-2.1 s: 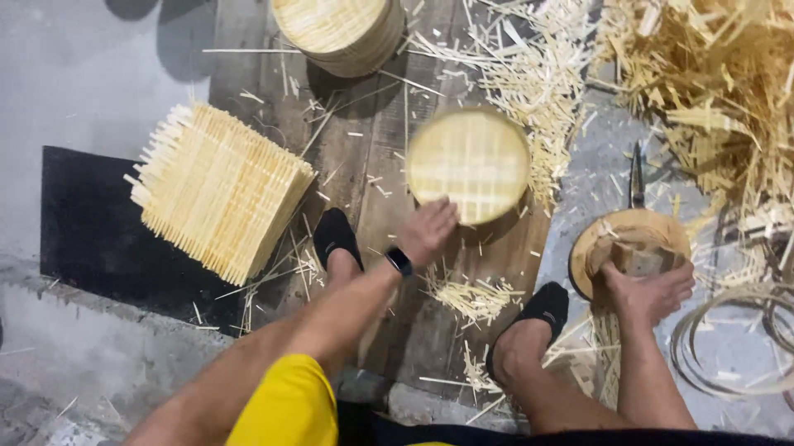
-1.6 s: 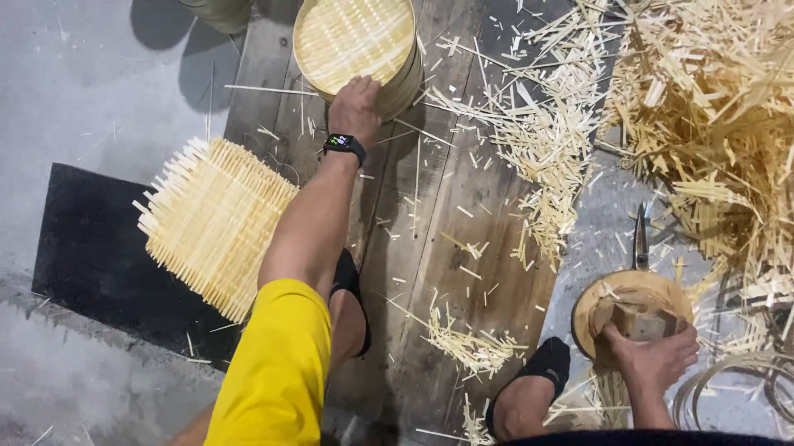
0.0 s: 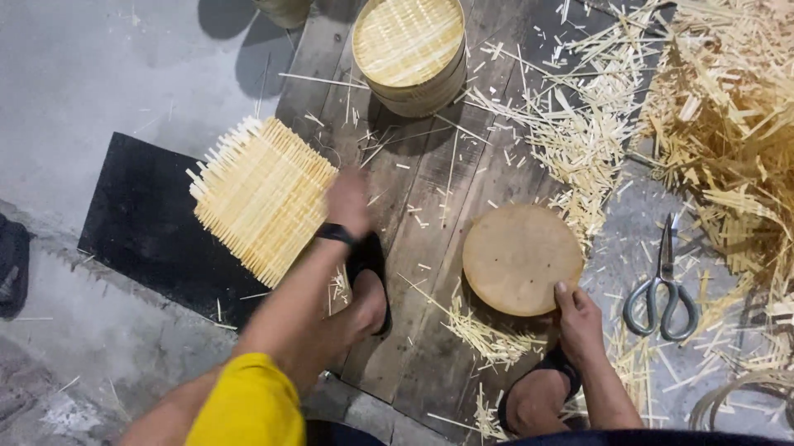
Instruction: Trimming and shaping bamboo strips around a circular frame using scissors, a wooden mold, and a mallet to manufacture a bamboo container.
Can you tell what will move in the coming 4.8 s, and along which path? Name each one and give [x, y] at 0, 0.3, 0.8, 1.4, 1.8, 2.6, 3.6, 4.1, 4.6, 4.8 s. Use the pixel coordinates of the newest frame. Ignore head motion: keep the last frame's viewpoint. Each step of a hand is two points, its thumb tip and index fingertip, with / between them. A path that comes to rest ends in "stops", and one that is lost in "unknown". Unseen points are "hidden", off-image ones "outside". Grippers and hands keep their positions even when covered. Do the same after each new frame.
round wooden mold with handle: [522, 259] [508, 241] hidden hidden hidden hidden hidden hidden hidden hidden
woven bamboo mat: [262, 198] [269, 194] [520, 227] [515, 248] [502, 254] [520, 245] stops
thin bamboo hoop: hidden hidden [765, 430] [765, 430] outside [596, 287] [552, 333] [510, 233] [517, 274] [525, 239]
left hand: [368, 204]/[365, 181] [318, 220]/[302, 211] [505, 289]/[510, 286] [458, 241]/[452, 234] [455, 245]/[442, 232] [523, 207]/[535, 217] [534, 222]/[538, 269] [443, 190]/[461, 204] [474, 206]/[475, 227] [465, 200]/[471, 214]
right hand: [561, 285]/[549, 288] [538, 276]/[523, 280] [605, 262]/[584, 264] [562, 269]/[576, 260] [696, 426]/[744, 436] [590, 378]/[599, 338] [534, 264]/[557, 250] [573, 278]/[603, 261] [621, 226]/[602, 247] [619, 233]/[598, 247]

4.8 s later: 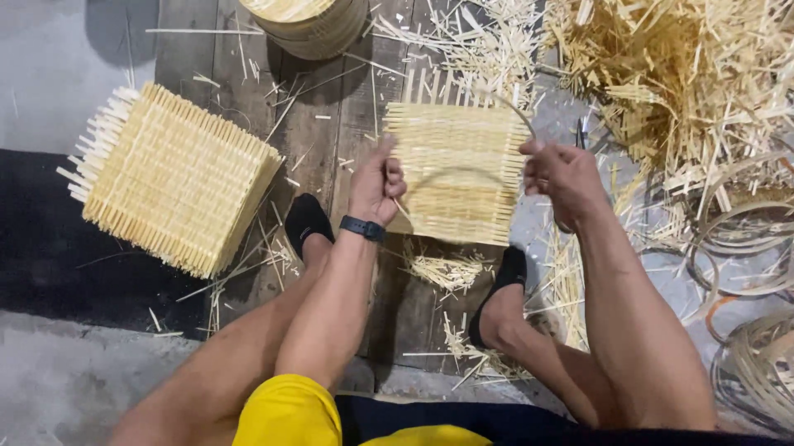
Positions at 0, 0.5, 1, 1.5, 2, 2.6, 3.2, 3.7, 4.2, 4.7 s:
round wooden mold with handle: hidden hidden hidden hidden hidden hidden hidden [459, 196] [450, 198] [479, 191]
woven bamboo mat: [452, 171] [452, 171] [452, 171] [452, 171] [462, 184] [456, 172] [452, 191] [463, 200] [455, 197] [484, 189]
thin bamboo hoop: [462, 159] [456, 181] [453, 184] [453, 193] [458, 191] [460, 155] [459, 183] hidden hidden hidden
large metal scissors: [579, 139] [579, 139] [579, 139] [579, 139] [579, 139] [579, 139] [579, 139] [579, 139] [596, 199] [610, 197]
left hand: [388, 138]/[397, 153] [396, 168]/[390, 164] [394, 170]/[388, 166] [400, 177]/[394, 175] [439, 150]/[433, 131] [453, 127]/[455, 126] [447, 140]/[446, 132] [453, 229]/[485, 220] [478, 197]/[416, 177] [493, 218]/[465, 153]
right hand: [538, 141]/[522, 159] [507, 181]/[513, 175] [503, 194]/[509, 190] [507, 197]/[514, 197] [438, 238]/[457, 176] [467, 156]/[472, 137] [532, 133]/[527, 135] [586, 231]/[591, 224] [556, 239]/[572, 221] [550, 228]/[568, 214]

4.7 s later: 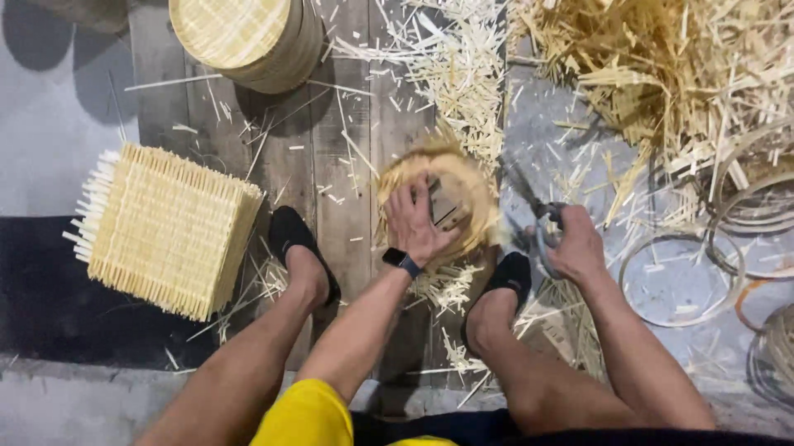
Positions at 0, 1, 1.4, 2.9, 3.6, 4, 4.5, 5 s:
round wooden mold with handle: [439, 204] [440, 228] [437, 221] [433, 217] [434, 216] [437, 222] [430, 224] [429, 225]
woven bamboo mat: [437, 204] [438, 228] [434, 221] [431, 217] [434, 216] [436, 221] [430, 224] [429, 225]
large metal scissors: [536, 211] [500, 203] [505, 201] [505, 197] [494, 188] [496, 190] stops
left hand: [461, 230]/[416, 169] [437, 256]/[460, 204] [466, 238]/[427, 183] [433, 256]/[430, 185] [443, 254]/[428, 184] [437, 250]/[436, 186] [429, 252]/[455, 194] [442, 264]/[458, 212]
right hand: [527, 231]/[550, 213] [514, 222]/[539, 200] [525, 224]/[544, 203] [520, 219]/[536, 203] [517, 206]/[526, 189] [520, 209]/[530, 190] [527, 214]/[535, 201] [518, 220]/[529, 203]

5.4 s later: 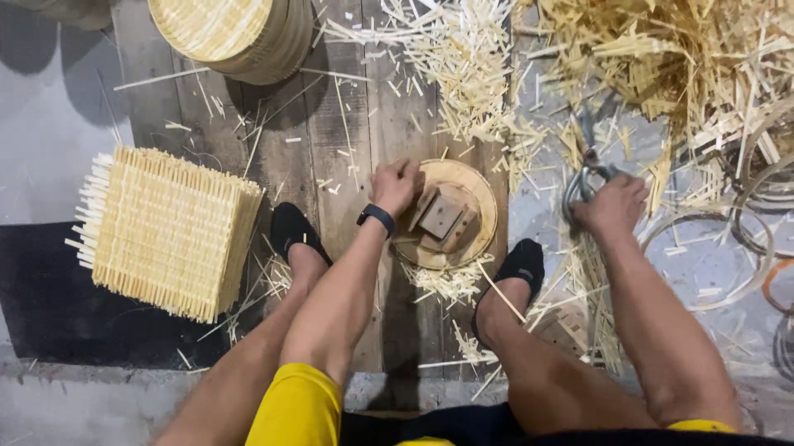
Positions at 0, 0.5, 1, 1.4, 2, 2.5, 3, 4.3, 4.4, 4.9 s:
round wooden mold with handle: [444, 214] [457, 217] [458, 222] [458, 203] [445, 238] [446, 254] [615, 189] [526, 213] [524, 212] [444, 200]
woven bamboo mat: [444, 214] [457, 217] [458, 222] [459, 203] [450, 230] [454, 244] [447, 234] [200, 4] outside [187, 7]
thin bamboo hoop: [444, 214] [457, 217] [458, 222] [459, 203] [450, 230] [454, 244] [447, 234] [200, 4] outside [187, 7]
left hand: [418, 162]/[413, 166] [448, 166]/[443, 167] [411, 219]/[410, 220] [430, 240]/[432, 236] [400, 220]/[412, 220] [392, 220]/[404, 218] [477, 246]/[460, 224] [254, 53]/[258, 48] [256, 57]/[260, 51] [401, 194]/[404, 188]
right hand: [578, 203]/[623, 179] [504, 198]/[507, 203] [512, 225]/[511, 228] [502, 232]/[500, 236] [444, 272]/[443, 203] [447, 278]/[448, 215] [639, 215]/[668, 167] [558, 232]/[591, 186] [554, 233]/[587, 182] [522, 195]/[492, 193]

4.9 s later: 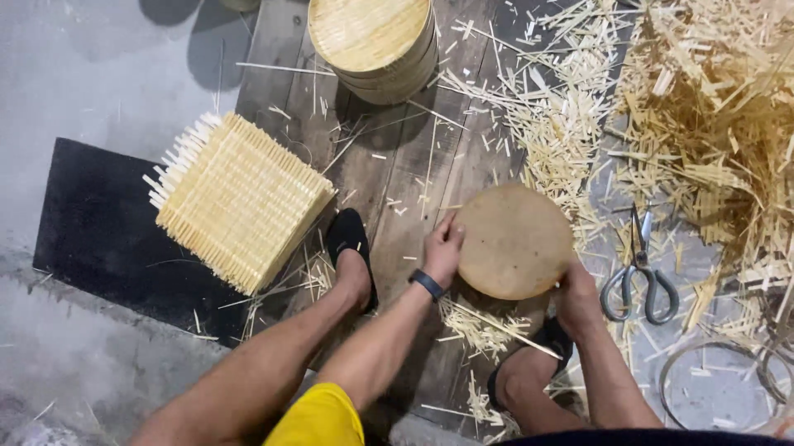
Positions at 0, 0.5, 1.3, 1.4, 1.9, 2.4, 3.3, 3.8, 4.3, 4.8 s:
round wooden mold with handle: [512, 242] [485, 235] [480, 236] [480, 236] [480, 236] [480, 236] hidden hidden hidden hidden
woven bamboo mat: [241, 202] [241, 202] [241, 202] [241, 202] [239, 190] [240, 187] [481, 229] [485, 239] [476, 239] [495, 234]
thin bamboo hoop: [720, 390] [720, 390] [720, 390] [720, 390] [720, 390] [720, 390] [720, 390] [720, 390] [744, 396] [574, 240]
left hand: [461, 225]/[463, 222] [324, 183]/[279, 153] [306, 81]/[337, 79] [331, 85]/[325, 95] [278, 229]/[260, 219] [277, 247]/[250, 229] [441, 285]/[455, 272] [431, 237]/[418, 229] [432, 230]/[407, 210] [481, 161]/[508, 176]
right hand: [581, 259]/[550, 250] [510, 274]/[494, 284] [540, 319]/[524, 316] [541, 319]/[526, 317] [528, 303]/[518, 304] [523, 303]/[513, 302] [586, 260]/[555, 255] [536, 259]/[543, 257] [671, 403]/[696, 404] [631, 347]/[603, 329]

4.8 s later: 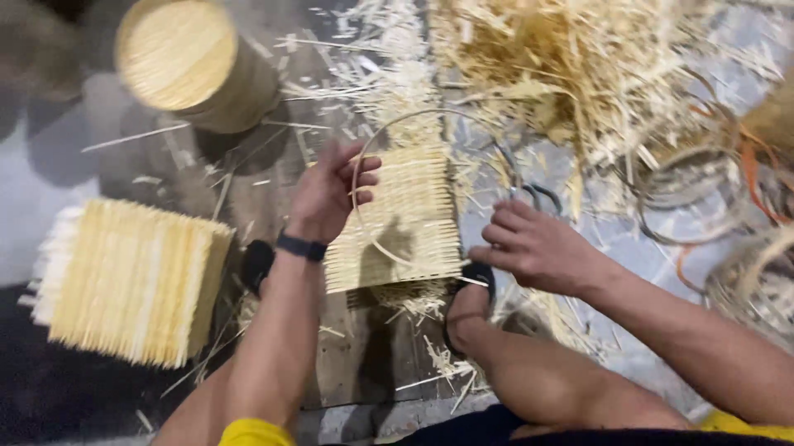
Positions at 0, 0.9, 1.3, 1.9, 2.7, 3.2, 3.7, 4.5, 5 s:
woven bamboo mat: [395, 218] [395, 218] [395, 218] [395, 218] [395, 218] [395, 218] [395, 218] [399, 197] [393, 226]
thin bamboo hoop: [432, 186] [390, 280] [422, 278] [367, 212] [376, 209] [383, 216] [386, 214] [394, 206] [393, 226]
left hand: [326, 148]/[359, 154] [313, 175]/[356, 202] [309, 162]/[340, 220] [277, 169]/[285, 190] [327, 217]/[321, 215] [335, 223]/[326, 221] [336, 222]/[331, 221] [376, 160]/[378, 157] [373, 171]/[371, 175]
right hand: [504, 252]/[475, 246] [351, 224]/[353, 205] [349, 212]/[345, 208] [436, 143]/[418, 166] [427, 200]/[434, 190] [431, 206]/[438, 198] [435, 206]/[441, 201] [368, 270]/[370, 223] [401, 170]/[412, 185]

